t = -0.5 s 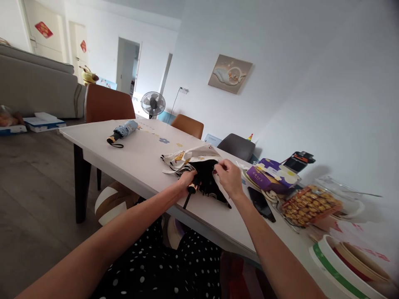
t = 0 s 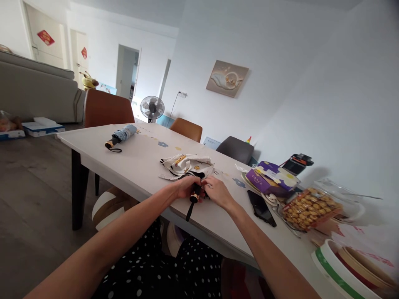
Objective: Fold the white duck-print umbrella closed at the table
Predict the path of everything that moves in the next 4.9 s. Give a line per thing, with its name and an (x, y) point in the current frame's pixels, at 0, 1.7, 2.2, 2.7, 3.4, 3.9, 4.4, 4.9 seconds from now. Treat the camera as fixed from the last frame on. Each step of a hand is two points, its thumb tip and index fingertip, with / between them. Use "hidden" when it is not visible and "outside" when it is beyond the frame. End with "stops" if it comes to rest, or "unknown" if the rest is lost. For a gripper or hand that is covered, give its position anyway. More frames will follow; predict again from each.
white duck-print umbrella: (192, 168) (204, 183) (201, 182) (205, 174) (206, 173) (207, 175) stops
left hand: (202, 185)/(204, 185) (205, 193)/(200, 197) (206, 193)/(200, 196) (204, 179)/(204, 181) (203, 179)/(203, 181) (204, 180)/(204, 182) (207, 183)/(208, 185) (215, 185)/(210, 191)
right hand: (207, 185)/(201, 187) (215, 166)/(211, 167) (205, 155)/(208, 151) unknown

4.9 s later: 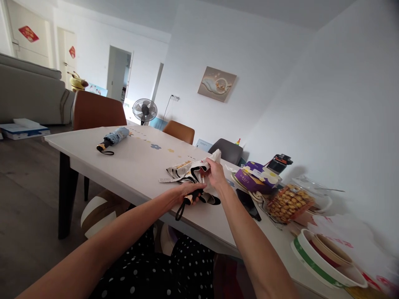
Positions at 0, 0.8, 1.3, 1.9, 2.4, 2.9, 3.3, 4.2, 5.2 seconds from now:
white duck-print umbrella: (199, 176) (198, 177) (195, 174) (198, 170) (204, 177) (204, 178) (204, 176) (203, 164) (203, 168)
left hand: (206, 184)/(201, 190) (201, 183)/(201, 190) (196, 176)/(198, 182) (194, 172)/(195, 178) (204, 183)/(205, 191) (210, 190)/(204, 195) (207, 188)/(202, 194) (203, 171)/(201, 175) (200, 173)/(201, 177)
right hand: (206, 159)/(207, 160) (206, 153)/(206, 152) (211, 169)/(207, 169) (220, 173)/(208, 174) (221, 173)/(214, 170) (220, 175)/(215, 172) (220, 175)/(216, 173) (218, 177)/(214, 181) (218, 146)/(220, 150)

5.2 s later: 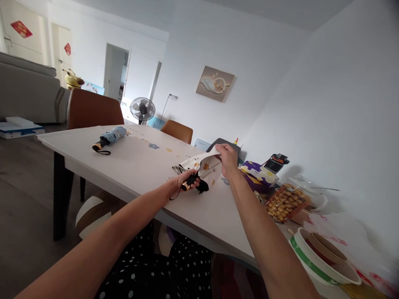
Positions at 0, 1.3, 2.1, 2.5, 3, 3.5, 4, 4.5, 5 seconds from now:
white duck-print umbrella: (201, 168) (214, 183) (219, 187) (219, 187) (198, 157) (188, 162) (194, 165) (200, 167) (195, 170)
left hand: (198, 172)/(199, 176) (212, 188)/(203, 193) (212, 193)/(202, 197) (212, 194)/(202, 199) (191, 162)/(191, 168) (187, 166)/(189, 168) (191, 168)/(193, 171) (195, 170)/(198, 174) unknown
right hand: (216, 146)/(218, 150) (232, 158)/(232, 156) (216, 162)/(217, 161) (209, 142)/(218, 150) (235, 132)/(235, 142) (206, 174)/(211, 174) (208, 178)/(208, 179) unknown

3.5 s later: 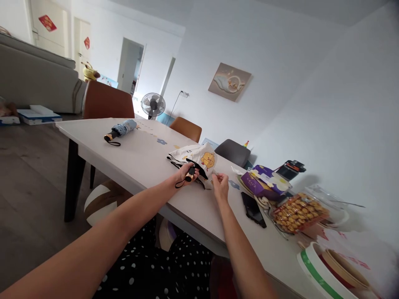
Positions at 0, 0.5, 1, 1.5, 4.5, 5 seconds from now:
white duck-print umbrella: (196, 160) (202, 163) (208, 166) (202, 169) (225, 163) (222, 167)
left hand: (194, 164)/(196, 166) (198, 166)/(200, 170) (203, 168)/(205, 173) unknown

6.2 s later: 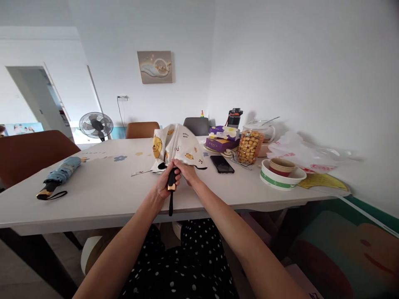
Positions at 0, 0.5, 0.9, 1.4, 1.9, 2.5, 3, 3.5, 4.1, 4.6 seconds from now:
white duck-print umbrella: (176, 150) (176, 156) (186, 164) (187, 161) (183, 163) (174, 159) (163, 157) (163, 157) (176, 156) (179, 156)
left hand: (175, 161)/(177, 168) (176, 165)/(177, 172) (185, 172)/(182, 178) (187, 172)/(183, 180) (183, 170)/(181, 176) (174, 167)/(175, 171) (165, 164)/(168, 169) (166, 164)/(168, 169) (180, 166)/(179, 174) (185, 170)/(182, 179)
right hand: (174, 160)/(174, 164) (175, 163)/(178, 175) (179, 140)/(184, 138) (174, 123)/(175, 124) (174, 133)/(173, 132) (175, 141)/(176, 139) (182, 157)/(181, 167) (178, 161)/(177, 170) (177, 160)/(180, 169) (179, 162)/(180, 162)

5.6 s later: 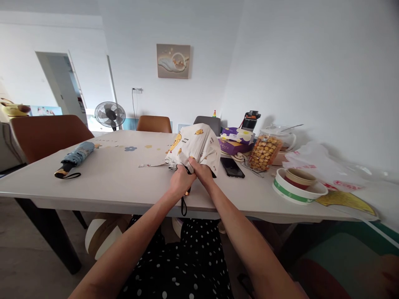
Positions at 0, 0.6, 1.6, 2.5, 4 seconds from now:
white duck-print umbrella: (193, 150) (203, 153) (182, 154) (184, 156) (177, 161)
left hand: (195, 174)/(185, 170) (193, 173)/(188, 169) (194, 173)/(192, 176) (192, 170)/(189, 175) (179, 163)/(183, 170)
right hand: (189, 157)/(191, 158) (190, 158)/(192, 156) (186, 165)/(191, 151) (211, 159)/(209, 158) (205, 153)/(205, 158)

